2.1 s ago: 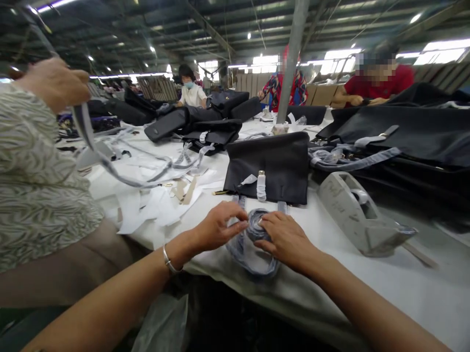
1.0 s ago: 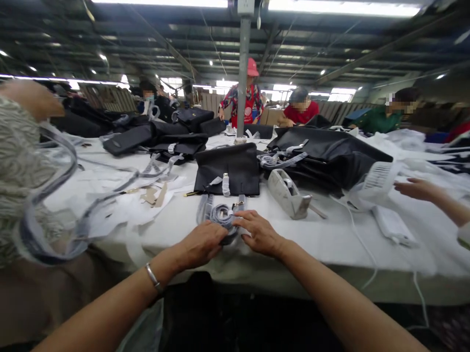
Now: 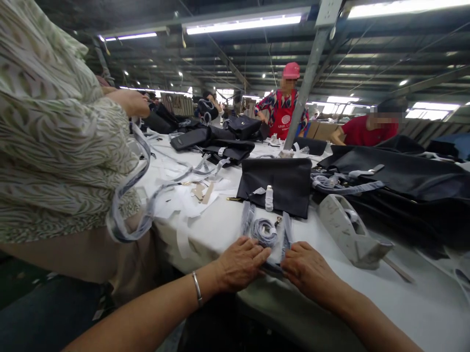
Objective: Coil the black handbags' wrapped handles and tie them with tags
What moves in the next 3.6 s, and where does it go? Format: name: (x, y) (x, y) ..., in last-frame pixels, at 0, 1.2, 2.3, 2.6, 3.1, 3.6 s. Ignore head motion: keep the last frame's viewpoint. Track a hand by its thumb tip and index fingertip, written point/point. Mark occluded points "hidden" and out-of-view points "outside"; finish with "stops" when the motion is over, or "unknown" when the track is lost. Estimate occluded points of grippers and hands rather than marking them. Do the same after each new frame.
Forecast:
coiled plastic-wrapped handbag strap: (264, 231) (264, 221) (272, 250) (271, 248) (273, 248) (276, 252)
left hand: (267, 274)/(271, 252) (272, 269)/(272, 268) (273, 270)/(271, 260) (271, 270)/(271, 264) (278, 273)/(280, 246) (283, 279)/(281, 258)
right hand: (283, 270)/(287, 276) (273, 234)/(272, 234) (279, 255)/(281, 260) (281, 262)/(280, 266) (278, 269)/(277, 247) (285, 271)/(282, 254)

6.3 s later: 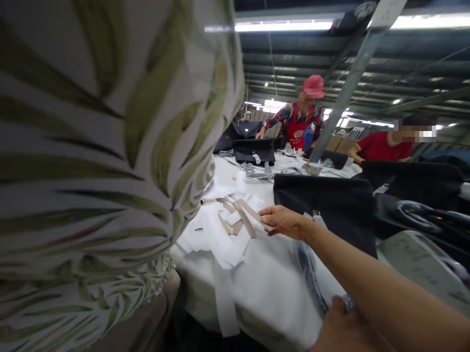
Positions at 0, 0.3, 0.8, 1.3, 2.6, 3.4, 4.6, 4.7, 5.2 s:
beige paper tag strip: (253, 214) (320, 234) outside hidden hidden hidden outside hidden outside
right hand: (258, 221)/(259, 219) (334, 247)/(335, 258) outside unknown

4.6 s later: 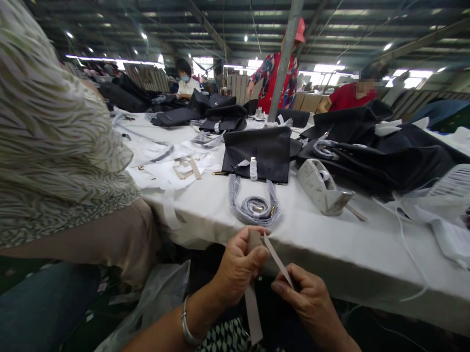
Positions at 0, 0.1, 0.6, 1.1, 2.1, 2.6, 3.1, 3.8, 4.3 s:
coiled plastic-wrapped handbag strap: (256, 207) (256, 207) (256, 207) (256, 207) (259, 210) (260, 196) (258, 195) (248, 181) (257, 188)
beige paper tag strip: (278, 261) (273, 276) (264, 276) (295, 231) (310, 233) (292, 251) (266, 232) (266, 227) (266, 225)
beige paper tag strip: (253, 298) (252, 275) (250, 266) hidden hidden hidden hidden hidden hidden
left hand: (269, 246)/(266, 237) (278, 264)/(273, 247) (262, 264)/(270, 253) (228, 169)/(236, 178) (259, 223)/(261, 213) (260, 209)/(254, 208) (255, 204)/(255, 204) (243, 188)/(245, 189) (250, 197)/(246, 195)
right hand: (272, 280)/(281, 292) (265, 285)/(271, 292) (260, 277)/(261, 289) (293, 224)/(288, 225) (305, 216)/(298, 218) (282, 232)/(282, 242) (256, 212)/(250, 206) (258, 211)/(254, 215) (256, 207)/(252, 210)

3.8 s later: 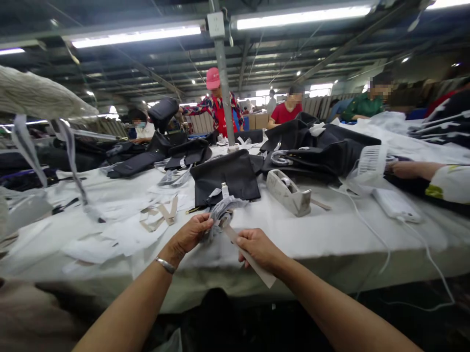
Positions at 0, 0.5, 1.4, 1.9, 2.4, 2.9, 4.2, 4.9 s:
coiled plastic-wrapped handbag strap: (220, 212) (230, 216) (230, 228) (235, 227) (238, 228) (238, 227) (238, 235) (237, 237)
beige paper tag strip: (248, 254) (248, 252) (250, 256) (248, 253) (246, 249) (248, 266) (256, 269) (252, 268)
left hand: (215, 222)/(220, 221) (224, 229)/(222, 227) (230, 234)/(226, 233) (232, 241)/(230, 231) (231, 246)/(227, 234) (235, 243)/(235, 232) (239, 251)/(238, 240) (240, 252)/(235, 234)
right hand: (236, 240)/(233, 246) (234, 235)/(231, 240) (236, 240)/(231, 236) (234, 244)/(232, 236) (233, 244)/(232, 238) (248, 253)/(241, 249) (244, 227)/(239, 230) (239, 229)/(239, 231)

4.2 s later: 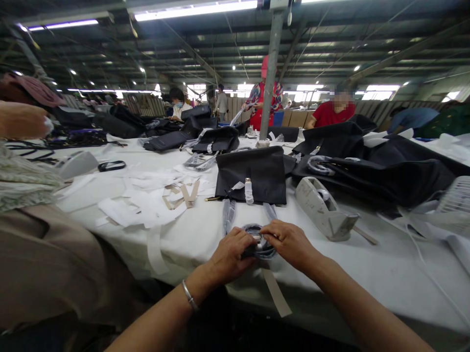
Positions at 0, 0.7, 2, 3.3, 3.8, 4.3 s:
beige paper tag strip: (274, 289) (268, 284) (260, 256) (256, 256) (256, 254) (255, 251)
left hand: (256, 259)/(258, 248) (257, 261)/(256, 240) (253, 260)/(259, 252) (254, 247)/(256, 246) (254, 242)/(250, 242) unknown
right hand: (267, 235)/(260, 237) (260, 235)/(259, 237) (264, 250)/(257, 253) (270, 269)/(260, 257) (252, 264)/(257, 249) (255, 267)/(259, 252)

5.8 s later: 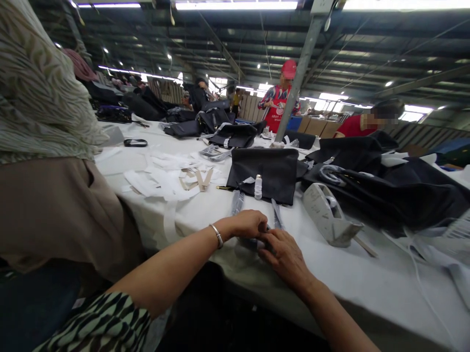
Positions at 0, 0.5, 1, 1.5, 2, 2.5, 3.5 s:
left hand: (262, 239)/(264, 234) (259, 234)/(265, 234) (258, 233)/(265, 227) (259, 235)/(267, 229) (261, 248)/(272, 228) (259, 253)/(270, 235) (259, 248)/(261, 240)
right hand: (264, 248)/(259, 238) (263, 242)/(258, 242) (264, 238)/(260, 243) (266, 240)/(267, 235) (269, 242)/(264, 238) (263, 246)/(261, 239) (335, 215)/(332, 209)

